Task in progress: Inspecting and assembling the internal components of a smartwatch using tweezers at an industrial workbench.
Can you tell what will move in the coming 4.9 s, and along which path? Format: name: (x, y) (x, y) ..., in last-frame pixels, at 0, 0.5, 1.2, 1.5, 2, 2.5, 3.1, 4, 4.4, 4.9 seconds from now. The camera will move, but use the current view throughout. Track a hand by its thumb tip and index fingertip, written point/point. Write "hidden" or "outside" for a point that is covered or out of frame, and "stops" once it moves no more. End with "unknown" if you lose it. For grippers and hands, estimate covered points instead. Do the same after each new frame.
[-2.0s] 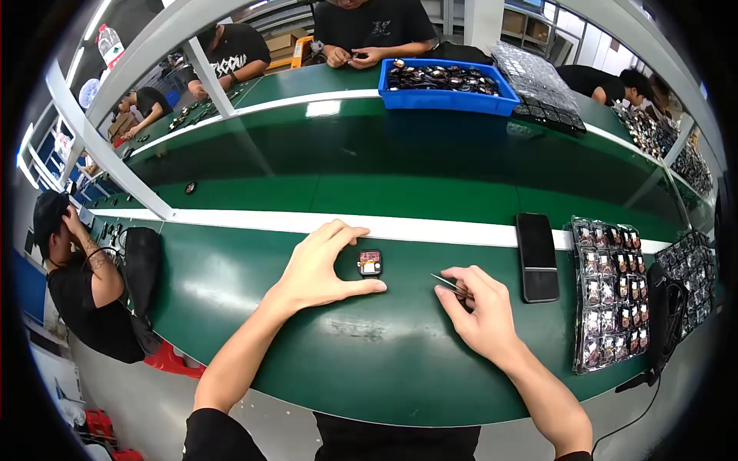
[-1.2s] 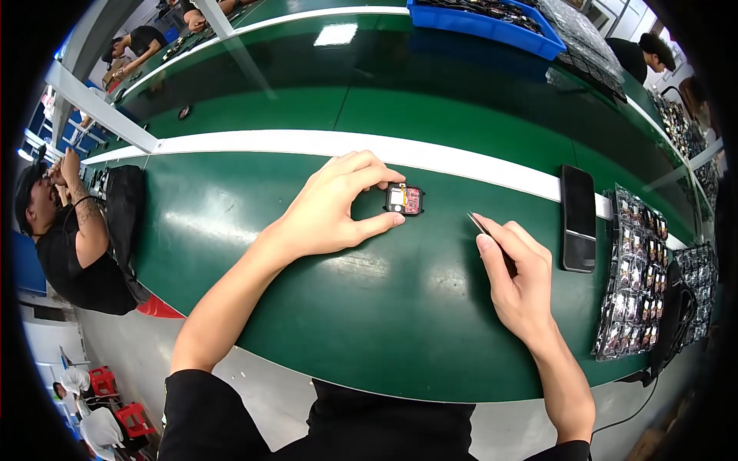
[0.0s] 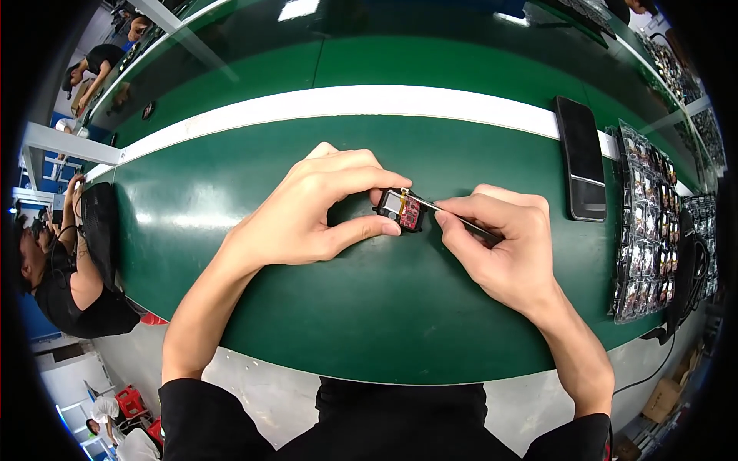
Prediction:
metal tweezers: (452, 216) (441, 214) (450, 223) (450, 224) (451, 226) (451, 227) (449, 231) (432, 229) (451, 207) (428, 229)
open black smartwatch body: (401, 210) (401, 206) (395, 218) (392, 220) (392, 220) (394, 221) (392, 221) (392, 222) (395, 222) (398, 227)
left hand: (385, 238)/(408, 189) (386, 230)/(405, 189) (377, 242)/(400, 199) (376, 245)/(401, 201) (379, 242)/(397, 208) (378, 241)/(397, 209) (376, 244)/(394, 209) (381, 243)/(396, 207) (382, 249)/(402, 202) (380, 253)/(408, 197)
right hand: (445, 219)/(439, 207) (444, 219)/(438, 198) (447, 224)/(439, 213) (446, 226)/(438, 215) (445, 226)/(437, 217) (444, 229)/(437, 219) (445, 233)/(437, 222) (441, 241)/(437, 229) (451, 216)/(452, 197) (410, 255)/(418, 208)

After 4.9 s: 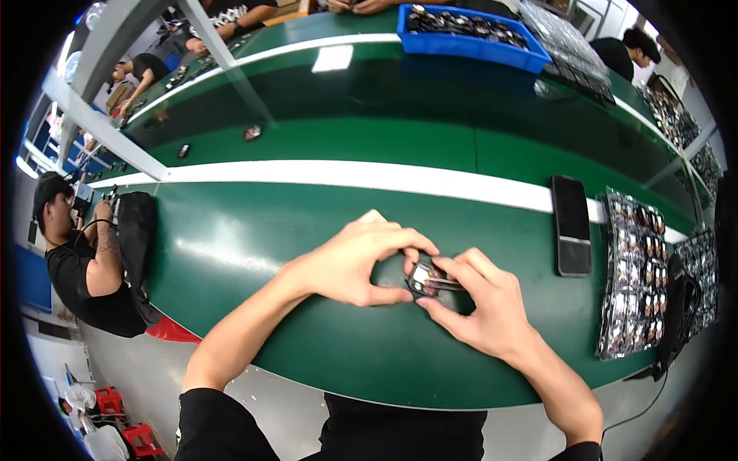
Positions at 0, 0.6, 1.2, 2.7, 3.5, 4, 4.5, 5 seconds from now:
metal tweezers: (446, 282) (454, 280) (600, 318) (476, 264) (461, 279) stops
open black smartwatch body: (423, 279) (442, 288) (585, 309) hidden hidden hidden hidden hidden
open black smartwatch body: (253, 133) (253, 133) (276, 119) (418, 251) (424, 266) stops
left hand: (407, 299)/(434, 256) (362, 177)/(360, 152) (270, 126)/(275, 114) (413, 272)/(423, 227) (409, 296)/(424, 257) (410, 295)/(424, 256) (410, 294)/(423, 257) (412, 294)/(417, 256)
right hand: (431, 302)/(440, 265) (439, 306)/(450, 276) (571, 326)/(601, 302) (464, 264)/(460, 252) (453, 281)/(451, 275) stops

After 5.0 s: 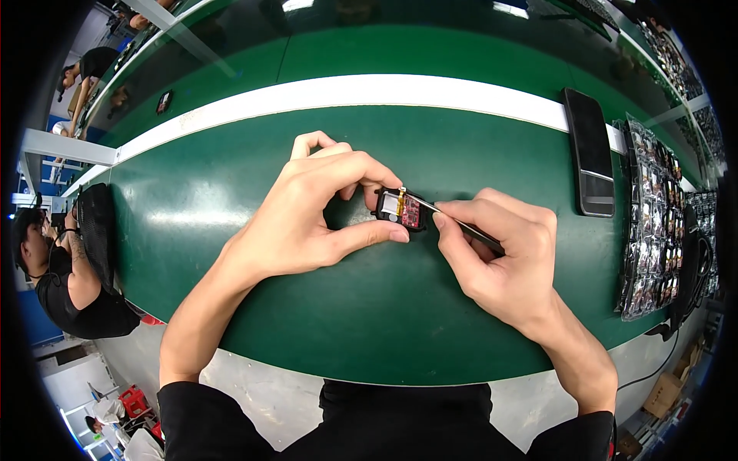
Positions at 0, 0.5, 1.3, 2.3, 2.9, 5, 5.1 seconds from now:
metal tweezers: (451, 218) (447, 218) hidden (454, 222) (443, 217) (451, 234) (451, 234)
open black smartwatch body: (399, 209) (401, 208) (397, 212) (397, 212) (397, 212) (391, 224) (390, 224)
left hand: (391, 243)/(391, 193) (396, 241)/(391, 193) (388, 247)/(390, 194) (388, 248)/(391, 192) (389, 244)/(390, 195) (380, 254)/(391, 205) (380, 255)/(390, 206)

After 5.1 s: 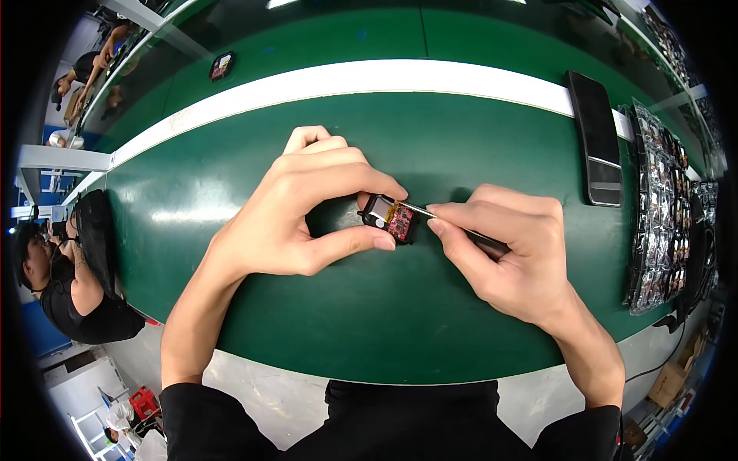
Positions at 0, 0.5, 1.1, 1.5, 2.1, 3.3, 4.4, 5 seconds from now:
metal tweezers: (453, 226) (449, 229) (447, 200) (432, 219) (650, 162) (515, 199) (469, 227) (460, 223)
open black smartwatch body: (387, 217) (388, 217) (396, 211) (410, 227) (637, 154) hidden hidden hidden
open black smartwatch body: (221, 66) (221, 66) (221, 66) (221, 66) (258, 56) (425, 241) (427, 217) (423, 216)
left hand: (378, 250)/(388, 198) (376, 248)/(387, 198) (381, 245)/(401, 187) (366, 242)/(409, 184) (266, 74)/(266, 41) (402, 254)/(422, 192) (405, 252)/(405, 198) (403, 251)/(404, 192)
right hand: (443, 224)/(434, 210) (444, 233)/(438, 222) (442, 211)/(437, 190) (409, 246)/(425, 202) (630, 171)/(645, 147) (495, 202)/(487, 179) (463, 231)/(460, 219) (461, 229)/(455, 207)

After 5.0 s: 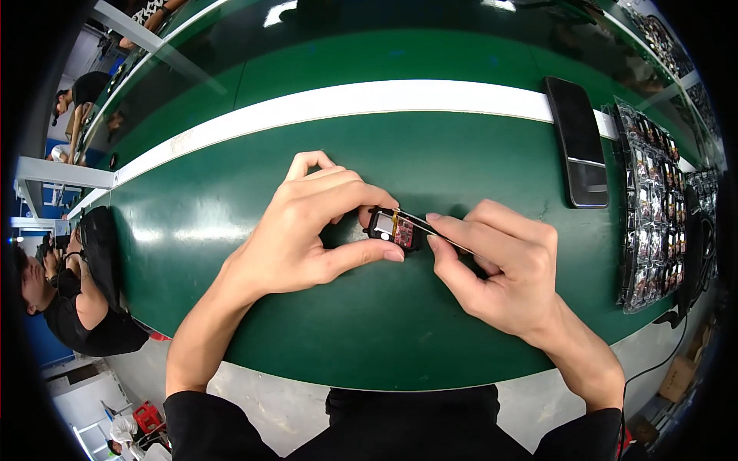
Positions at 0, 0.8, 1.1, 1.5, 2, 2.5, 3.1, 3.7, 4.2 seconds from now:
metal tweezers: (442, 235) (454, 243) (452, 245) (451, 248) (446, 253) (454, 221) (403, 252) (664, 170) (647, 165)
open black smartwatch body: (393, 229) (386, 239) (383, 241) (388, 245) (389, 246) (393, 240) (422, 267) (672, 169) hidden
left hand: (389, 264)/(387, 208) (381, 271)/(384, 220) (381, 270)/(386, 223) (379, 276)/(387, 229) (379, 275)/(386, 229) (384, 267)/(392, 216) (359, 269)/(386, 213) (367, 262)/(383, 221) (375, 255)/(389, 218)
right hand: (443, 241)/(435, 220) (444, 243)/(433, 229) (444, 245)/(437, 235) (442, 248)/(434, 238) (442, 251)/(431, 240) (444, 233)/(446, 214) (400, 270)/(413, 227) (648, 168)/(660, 166) (634, 160)/(640, 161)

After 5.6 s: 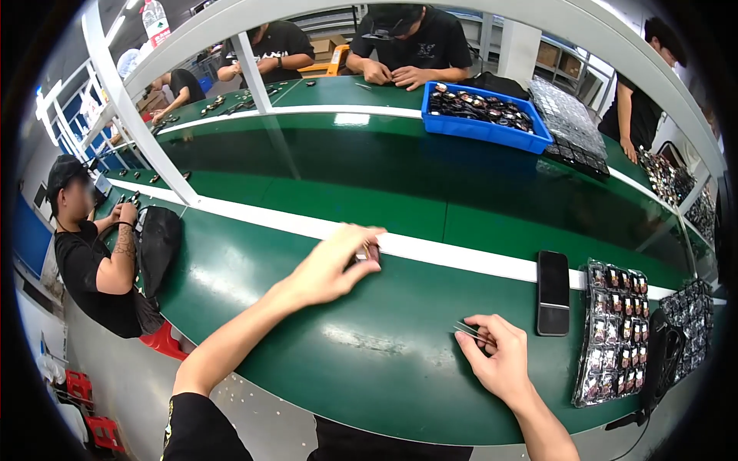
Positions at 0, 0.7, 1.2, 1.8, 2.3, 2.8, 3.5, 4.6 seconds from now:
metal tweezers: (475, 334) (474, 327) (466, 341) (460, 346) (455, 344) (458, 349) (458, 353) (456, 358)
open black smartwatch body: (363, 252) (433, 327) (430, 335) (429, 336) (429, 335) (424, 339) (422, 343) (422, 345)
left hand: (370, 266)/(379, 231) (418, 352)/(432, 314) (415, 356)/(431, 324) (414, 359)/(427, 326) (414, 357)/(425, 324) (406, 359)/(422, 327) (407, 364)/(423, 332) (406, 365)/(421, 335)
right hand: (460, 337)/(468, 324) (468, 330)/(467, 313) (460, 341)/(458, 334) (455, 347)/(452, 339) (454, 348)/(454, 336) (452, 350)/(451, 339) (451, 353)/(448, 344) (451, 358)/(451, 349)

